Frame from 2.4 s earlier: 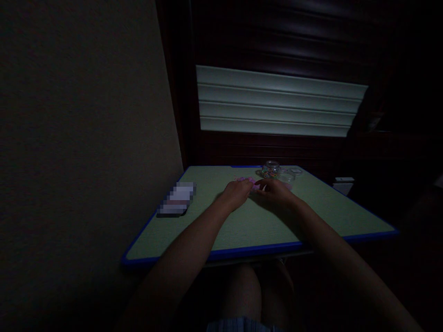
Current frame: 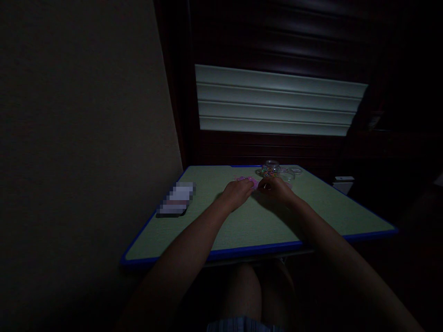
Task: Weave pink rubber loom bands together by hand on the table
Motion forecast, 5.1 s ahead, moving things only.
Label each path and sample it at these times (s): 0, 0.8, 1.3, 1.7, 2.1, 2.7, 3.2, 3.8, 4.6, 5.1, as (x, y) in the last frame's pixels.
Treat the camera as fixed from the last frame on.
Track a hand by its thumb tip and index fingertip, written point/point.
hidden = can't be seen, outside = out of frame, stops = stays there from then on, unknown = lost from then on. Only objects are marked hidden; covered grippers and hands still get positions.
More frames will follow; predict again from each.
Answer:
right hand: (261, 190)/(258, 190) (260, 191)/(255, 184) (262, 189)/(258, 189) (262, 189)/(258, 189) (268, 182)/(264, 182) (294, 173)/(291, 173) (295, 173)/(292, 174) (278, 176)/(275, 174) (262, 197)/(260, 198) (260, 195)/(259, 197)

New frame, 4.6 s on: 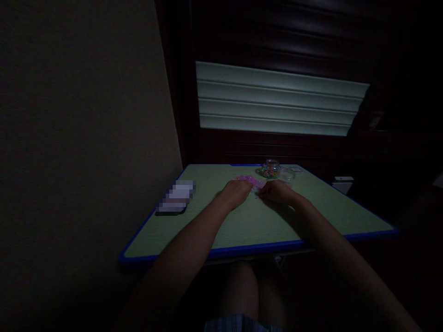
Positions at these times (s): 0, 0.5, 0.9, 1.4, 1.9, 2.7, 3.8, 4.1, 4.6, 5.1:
right hand: (262, 196)/(260, 196) (260, 194)/(259, 196) (263, 188)/(260, 189) stops

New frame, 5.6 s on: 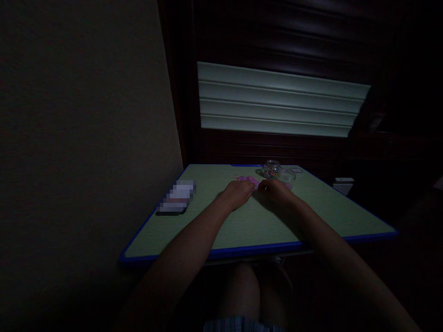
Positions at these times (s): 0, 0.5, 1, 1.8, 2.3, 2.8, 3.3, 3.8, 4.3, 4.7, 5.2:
right hand: (261, 191)/(258, 191) (264, 188)/(260, 189) (285, 172)/(283, 173) (295, 174)/(294, 175) (293, 174)/(292, 176) (281, 176)/(279, 176) (266, 188)/(263, 189) (263, 189)/(259, 188) (265, 190)/(262, 190) (259, 192)/(255, 191) (256, 192)/(256, 193)

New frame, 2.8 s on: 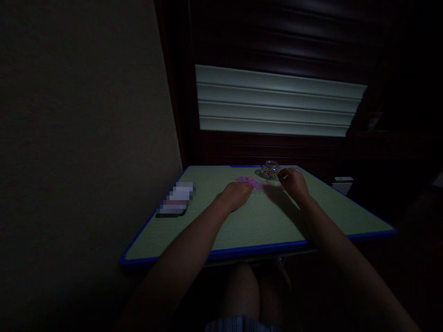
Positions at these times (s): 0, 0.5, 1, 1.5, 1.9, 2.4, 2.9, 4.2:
right hand: (281, 176)/(278, 176) (266, 189)/(262, 189) (263, 190)/(259, 189) (265, 191)/(262, 190) (259, 192)/(255, 191) (256, 193)/(255, 194) (256, 191)/(257, 193) (260, 183)/(257, 185)

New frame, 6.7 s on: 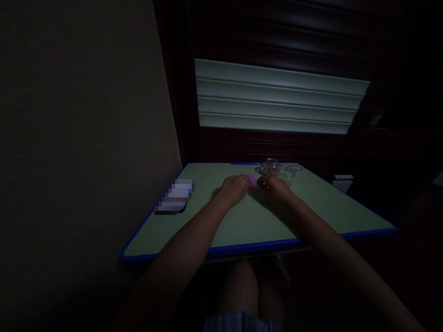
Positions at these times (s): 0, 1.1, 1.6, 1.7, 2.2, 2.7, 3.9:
left hand: (249, 184)/(248, 185) (256, 177)/(255, 183) (256, 177)/(255, 184) (256, 177)/(254, 183) (250, 174)/(251, 182) (255, 176)/(252, 186) (251, 179)/(252, 183)

